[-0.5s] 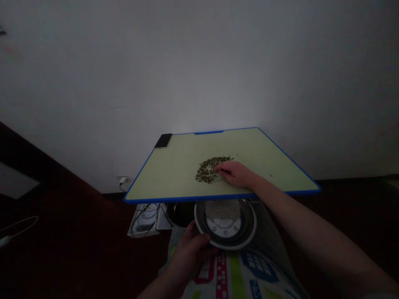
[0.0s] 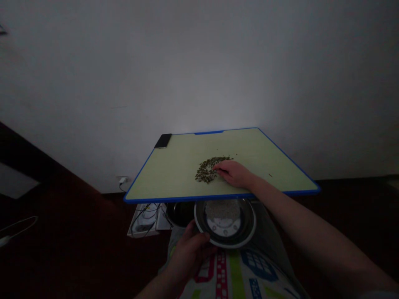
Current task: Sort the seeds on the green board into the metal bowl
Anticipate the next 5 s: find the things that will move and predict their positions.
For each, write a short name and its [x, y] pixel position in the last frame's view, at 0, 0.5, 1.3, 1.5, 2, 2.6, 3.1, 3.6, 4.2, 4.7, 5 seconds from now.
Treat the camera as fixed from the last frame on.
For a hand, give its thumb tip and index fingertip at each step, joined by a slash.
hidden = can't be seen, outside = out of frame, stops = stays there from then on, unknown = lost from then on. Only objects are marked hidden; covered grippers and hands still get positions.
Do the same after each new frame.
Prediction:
clear plastic scraper: [215, 173] [215, 173] [215, 174] [213, 175] [218, 174] [238, 173] [221, 179] [215, 183] [214, 187] stops
right hand: [218, 171]/[212, 171] [218, 171]/[212, 170] [216, 173]/[210, 172] [216, 173]/[210, 173] [221, 172]/[215, 171] [243, 172]/[239, 170] [227, 176]/[222, 174] [219, 178]/[214, 176] [216, 182]/[210, 181] stops

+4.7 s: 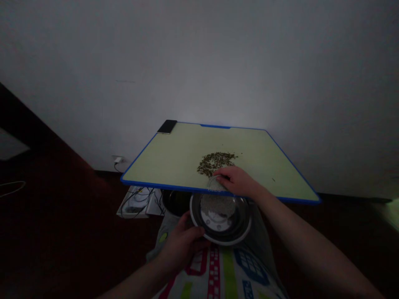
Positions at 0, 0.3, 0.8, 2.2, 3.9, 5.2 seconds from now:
metal bowl with white rice: [221, 217] [220, 216] [220, 216] [221, 215] hidden [246, 210]
clear plastic scraper: [214, 183] [215, 183] [215, 185] [235, 180] [247, 164] [240, 161]
right hand: [218, 179]/[212, 177] [219, 179]/[213, 177] [219, 183]/[212, 181] [238, 174]/[233, 171] [253, 159]/[250, 158] [247, 161]/[244, 157]

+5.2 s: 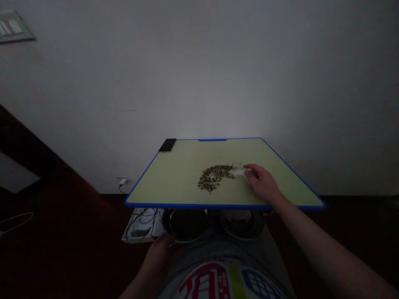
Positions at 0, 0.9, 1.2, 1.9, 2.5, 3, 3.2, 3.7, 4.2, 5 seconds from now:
clear plastic scraper: [239, 172] [231, 173] [228, 173] [227, 172] [227, 172] [228, 173] [226, 173] stops
right hand: [246, 171]/[242, 168] [237, 173]/[231, 171] [235, 172]/[228, 169] [231, 171]/[225, 169] [232, 172]/[225, 170] [233, 173]/[227, 171] [232, 173]/[226, 172] [231, 172]/[225, 169] [230, 172]/[223, 170] [228, 172]/[221, 170]

